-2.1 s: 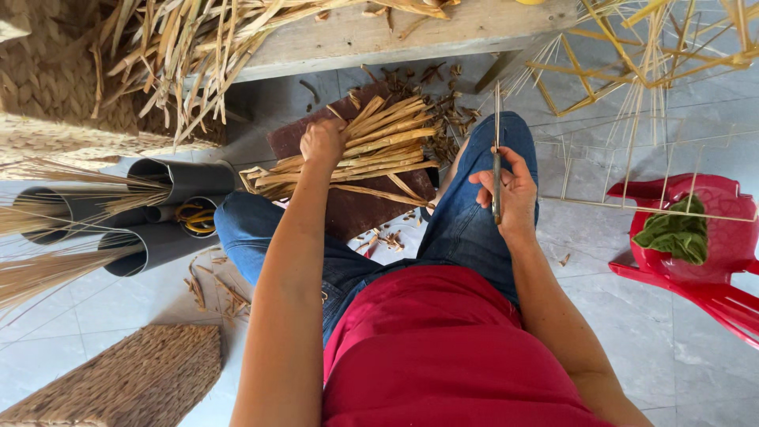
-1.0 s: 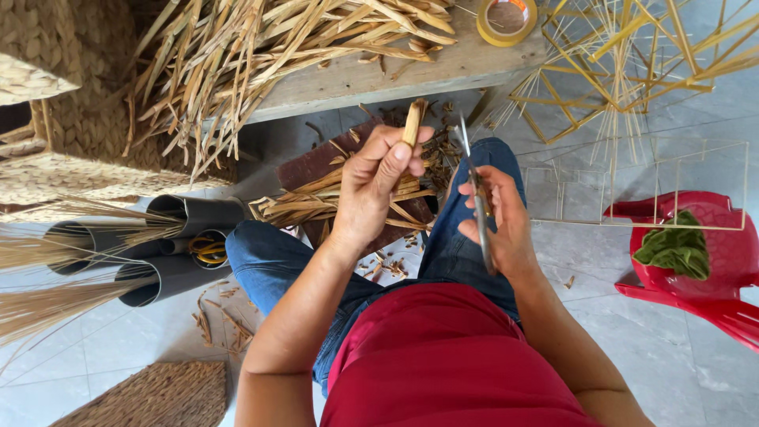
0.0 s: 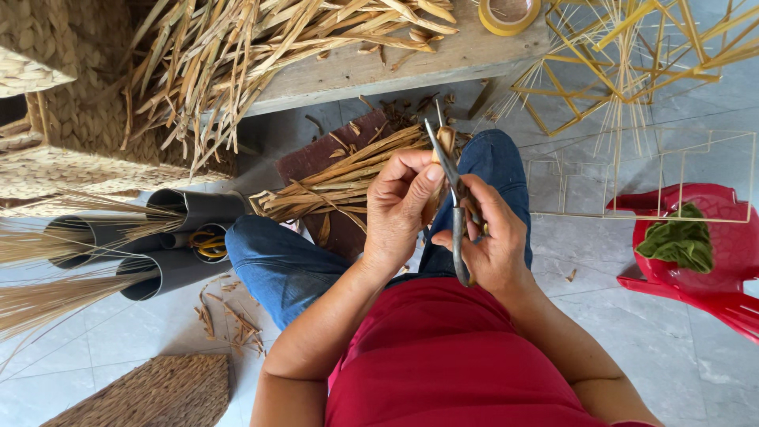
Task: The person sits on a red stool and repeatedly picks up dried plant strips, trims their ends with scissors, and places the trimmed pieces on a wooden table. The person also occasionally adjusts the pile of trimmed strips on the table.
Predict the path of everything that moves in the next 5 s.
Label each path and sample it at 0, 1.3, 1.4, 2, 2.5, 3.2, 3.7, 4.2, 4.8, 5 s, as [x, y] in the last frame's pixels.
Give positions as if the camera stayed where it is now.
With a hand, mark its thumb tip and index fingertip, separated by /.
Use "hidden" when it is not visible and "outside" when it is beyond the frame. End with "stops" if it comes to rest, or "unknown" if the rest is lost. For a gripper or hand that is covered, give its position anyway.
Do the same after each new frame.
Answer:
metal scissors: [453, 176] [601, 182] [566, 194] [441, 211] [446, 197] [466, 190] [496, 177] [416, 210] [484, 174] [513, 171]
dried plant strip: [436, 160] [483, 217] [465, 226] [346, 222] [400, 174] [408, 179] [413, 185] [324, 180] [343, 146] outside
left hand: [434, 170]/[439, 162] [412, 181]/[440, 176] [371, 159]/[397, 149] [294, 135]/[318, 117] [400, 181]/[415, 158] [417, 184]/[420, 167] [419, 195]/[435, 195] [300, 143]/[318, 135] [362, 148]/[371, 140] [266, 23]/[298, 28]
right hand: [429, 235]/[463, 177] [538, 219]/[549, 179] [512, 231]/[518, 191] [443, 247]/[441, 212] [447, 242]/[449, 187] [460, 235]/[465, 191] [457, 221]/[471, 181] [418, 241]/[420, 210] [471, 190]/[476, 174] [494, 181]/[500, 169]

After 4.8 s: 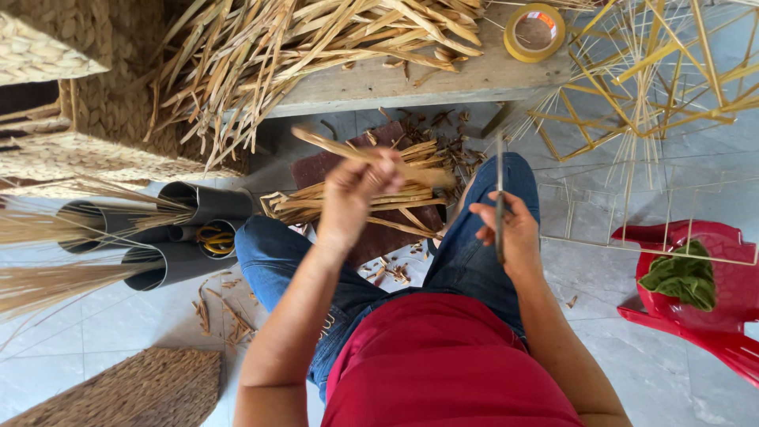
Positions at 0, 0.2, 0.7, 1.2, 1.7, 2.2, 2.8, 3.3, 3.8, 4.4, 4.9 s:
metal scissors: [499, 196] [528, 195] [530, 191] [524, 189] [533, 172] [551, 167] [530, 171] [481, 191] [469, 196] [509, 197] [702, 230]
dried plant strip: [370, 159] outside [300, 58] stops
dried plant strip: hidden hidden hidden [375, 149] [430, 154] [473, 194] [464, 202] [444, 205] [453, 209] [462, 211] [543, 208]
left hand: [387, 162]/[396, 155] [313, 38]/[342, 45] [354, 102]/[355, 104] [377, 151]/[371, 145] [421, 165]/[418, 150] [461, 204]/[464, 182] [465, 202]/[468, 187] [448, 183]/[451, 169] [453, 184]/[455, 175] [472, 193]/[476, 178] [414, 204]/[418, 196]
right hand: [485, 211]/[491, 195] [508, 204]/[514, 193] [512, 203]/[515, 192] [506, 201]/[509, 190] [499, 196]/[520, 169] [495, 185]/[530, 153] [481, 186]/[516, 156] [449, 245]/[485, 180] [442, 243]/[476, 193] [462, 226]/[488, 197] [682, 223]/[706, 215]

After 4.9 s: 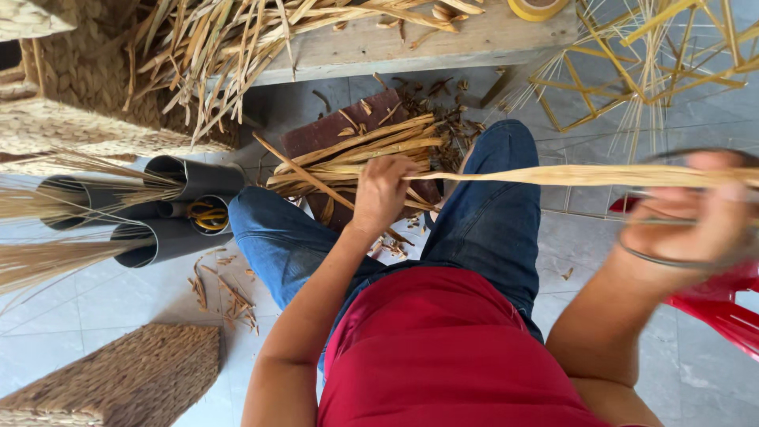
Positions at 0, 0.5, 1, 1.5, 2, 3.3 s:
metal scissors: [712, 196] [725, 204] [484, 174] [521, 158] [516, 165] [430, 175]
dried plant strip: [546, 176] [493, 218] [356, 250] [341, 227] [361, 230] [366, 208]
left hand: [411, 174]/[415, 166] [349, 118]/[341, 102] [379, 178]/[381, 171] [374, 188]/[379, 176] [402, 186]/[409, 173] [413, 201]/[414, 190]
right hand: [691, 189]/[717, 179] [691, 200]/[686, 191] [472, 217]/[474, 173] [505, 196]/[499, 163] [474, 214]/[486, 171] [425, 215]/[435, 180]

